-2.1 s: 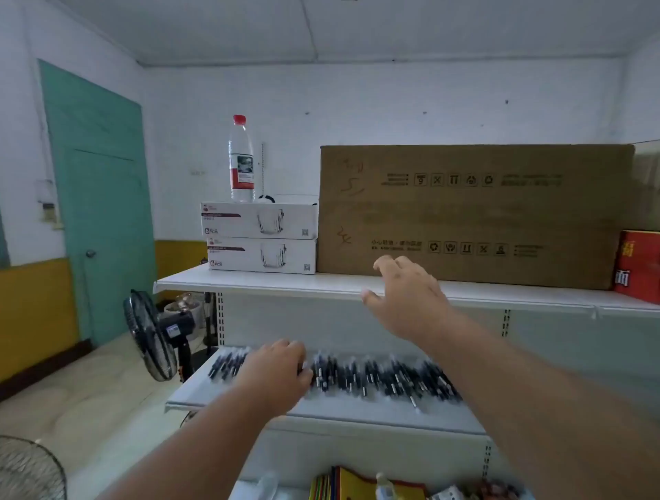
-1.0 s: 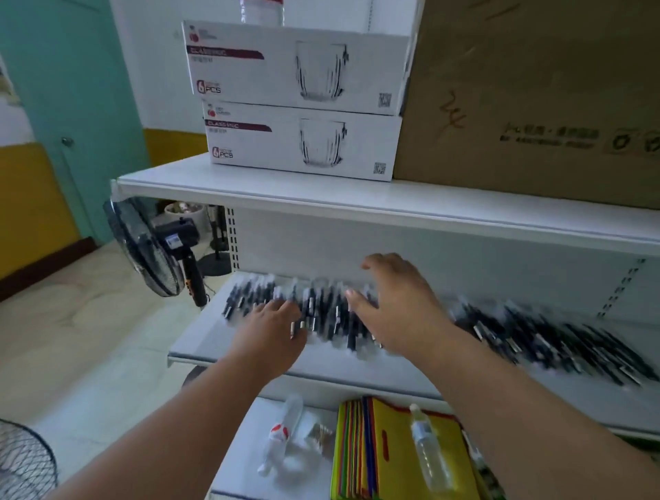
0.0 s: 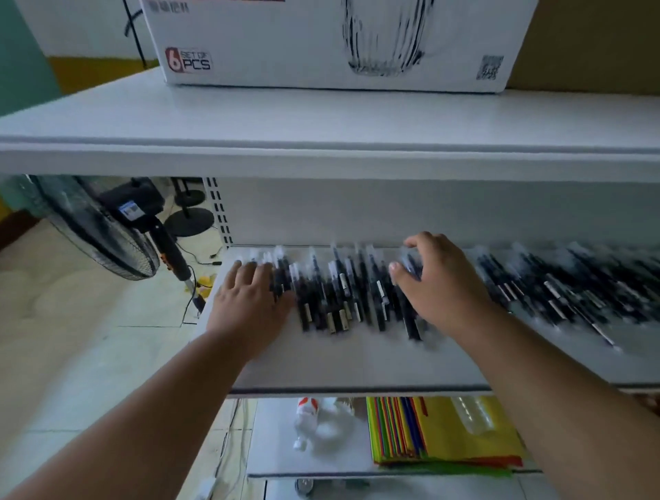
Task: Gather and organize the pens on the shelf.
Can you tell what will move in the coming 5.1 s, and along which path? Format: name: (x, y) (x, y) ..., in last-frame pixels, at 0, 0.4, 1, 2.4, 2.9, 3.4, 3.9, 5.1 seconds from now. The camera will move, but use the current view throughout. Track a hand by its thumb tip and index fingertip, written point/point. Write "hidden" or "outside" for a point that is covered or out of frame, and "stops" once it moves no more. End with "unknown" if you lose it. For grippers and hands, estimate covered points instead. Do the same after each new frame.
bunch of black pens: (330, 292) (340, 293) (352, 293) (359, 277) (358, 276) (358, 275) (366, 273) (358, 277)
bunch of black pens: (531, 287) (531, 287) (531, 287) (531, 287) (531, 287) (531, 287) (531, 287) (474, 288)
left hand: (291, 288)/(269, 261) (301, 281)/(275, 257) (332, 286)/(304, 254) (365, 313)/(342, 257) (370, 317)/(342, 255) (374, 312)/(349, 254) (356, 271)/(334, 247) (494, 301)/(468, 266)
right hand: (394, 264)/(406, 246) (394, 287)/(407, 261) (384, 287)/(403, 259) (373, 311)/(390, 244) (384, 270)/(384, 262) (369, 302)/(382, 259) (382, 280)/(392, 253) (543, 263)/(542, 240)

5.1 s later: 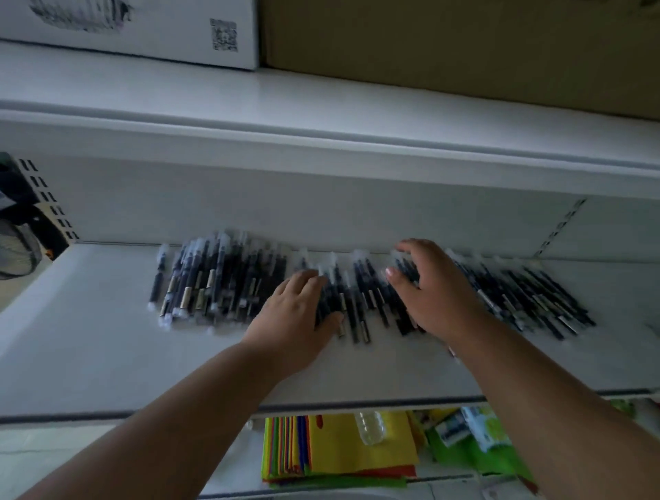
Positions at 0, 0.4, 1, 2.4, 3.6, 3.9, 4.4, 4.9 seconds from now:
bunch of black pens: (356, 294) (372, 294) (378, 294) (373, 285) (363, 278) (353, 281) (360, 279) (351, 283)
left hand: (339, 309)/(325, 271) (368, 300)/(348, 271) (370, 305)/(350, 264) (387, 331)/(362, 269) (348, 279)/(335, 252) (347, 275)/(332, 251) (357, 286)/(343, 259) (471, 312)/(453, 281)
right hand: (389, 269)/(396, 245) (391, 284)/(393, 265) (408, 287)/(411, 267) (400, 329)/(393, 273) (391, 289)/(388, 266) (375, 280)/(380, 256) (392, 266)/(393, 243) (513, 263)/(512, 238)

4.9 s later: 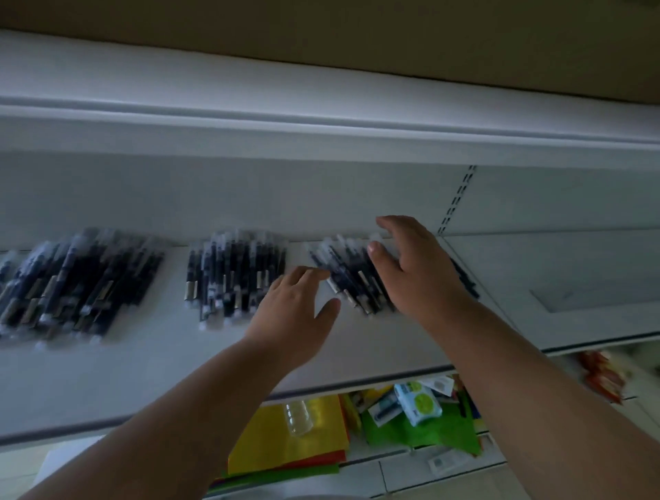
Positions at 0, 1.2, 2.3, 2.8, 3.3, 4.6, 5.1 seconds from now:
bunch of black pens: (235, 274) (235, 274) (235, 274) (235, 274) (235, 274) (254, 270) (257, 271)
bunch of black pens: (361, 273) (411, 273) (364, 273) (363, 272) (369, 267) (316, 269) (306, 269)
left hand: (337, 296)/(327, 266) (384, 277)/(361, 254) (368, 319)/(338, 257) (368, 317)/(341, 262) (370, 312)/(331, 253) (254, 277)/(230, 243) (254, 269)/(224, 240)
right hand: (372, 242)/(377, 217) (412, 264)/(411, 253) (376, 322)/(372, 251) (379, 332)/(368, 256) (381, 316)/(366, 255) (318, 270)/(344, 237) (309, 263)/(330, 232)

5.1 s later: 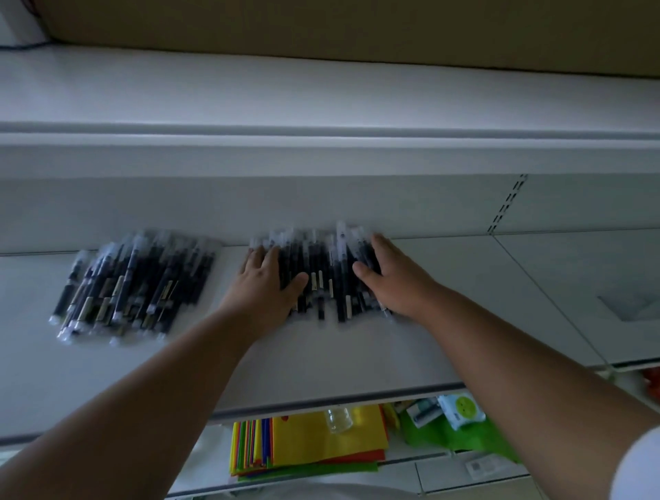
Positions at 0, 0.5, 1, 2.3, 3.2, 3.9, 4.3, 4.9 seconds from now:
bunch of black pens: (136, 286) (136, 286) (136, 286) (136, 286) (148, 282) (233, 275) (248, 272) (250, 275)
bunch of black pens: (301, 271) (313, 272) (315, 268) (332, 262) (332, 262) (342, 248) (318, 269) (319, 270)
bunch of black pens: (353, 270) (351, 268) (350, 267) (378, 267) (378, 267) (378, 267) (382, 256) (356, 268)
left hand: (303, 271)/(272, 240) (318, 262)/(287, 236) (324, 279)/(304, 244) (192, 312)/(179, 287) (120, 281)/(107, 253) (223, 276)/(205, 248) (252, 270)/(223, 238) (246, 264)/(224, 234)
right hand: (357, 264)/(376, 232) (355, 257)/(376, 230) (338, 314)/(352, 242) (206, 257)/(229, 212) (159, 272)/(187, 250) (263, 256)/(272, 231) (310, 255)/(324, 230) (351, 252)/(374, 229)

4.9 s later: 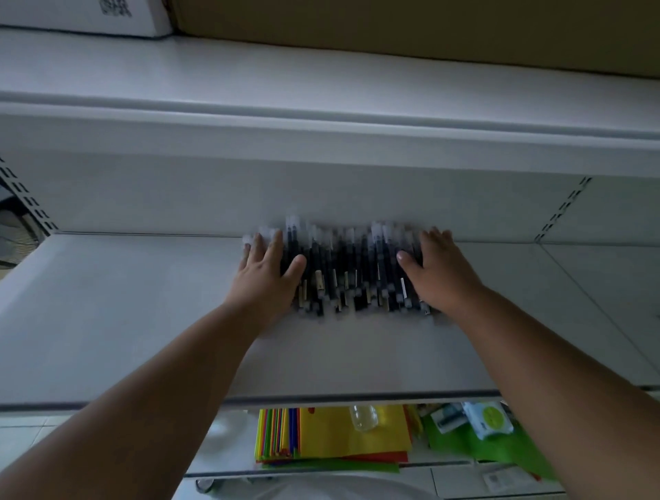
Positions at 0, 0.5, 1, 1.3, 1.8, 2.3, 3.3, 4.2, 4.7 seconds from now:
bunch of black pens: (359, 268) (360, 266) (356, 265) (355, 266) (357, 265) (355, 262) (356, 254) (363, 256) (363, 256)
bunch of black pens: (402, 268) (399, 265) (393, 264) (417, 260) (418, 258) (420, 256) (408, 266) (422, 263) (422, 263)
left hand: (300, 257)/(277, 226) (321, 251)/(301, 224) (311, 253)/(295, 227) (323, 312)/(309, 244) (324, 316)/(310, 244) (337, 320)/(313, 245) (395, 322)/(380, 267) (273, 280)/(257, 275) (282, 277)/(245, 279)
right hand: (401, 252)/(423, 231) (391, 252)/(419, 231) (379, 249)/(410, 225) (337, 311)/(363, 237) (335, 307)/(354, 240) (359, 317)/(365, 243) (412, 319)/(419, 246) (309, 261)/(324, 228) (313, 262)/(323, 235)

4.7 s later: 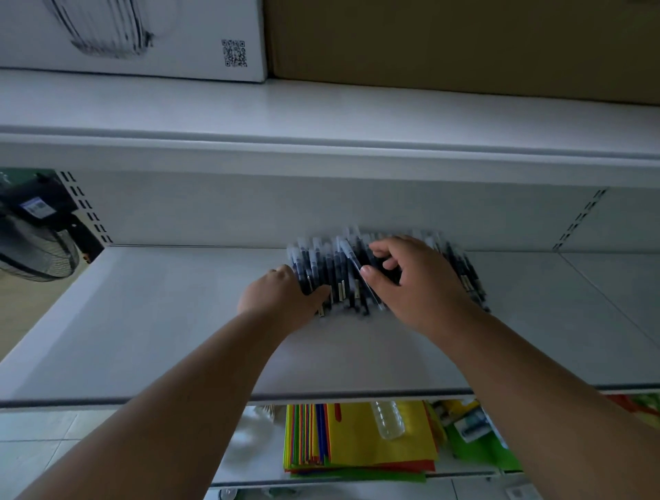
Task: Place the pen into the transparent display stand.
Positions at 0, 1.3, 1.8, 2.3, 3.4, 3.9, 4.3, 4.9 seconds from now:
black pen with clear cap: (358, 266) (351, 251) (502, 303) outside outside outside outside outside
black pen with cream label: hidden (263, 260) (388, 293) outside outside outside outside outside
black pen with clear cap: hidden (249, 280) (364, 300) outside outside outside outside outside
left hand: (326, 283)/(289, 286) (252, 324)/(249, 337) (371, 339)/(366, 359) outside outside outside outside outside
right hand: (364, 267)/(369, 244) (358, 261)/(367, 270) (505, 275)/(502, 289) outside outside outside outside outside

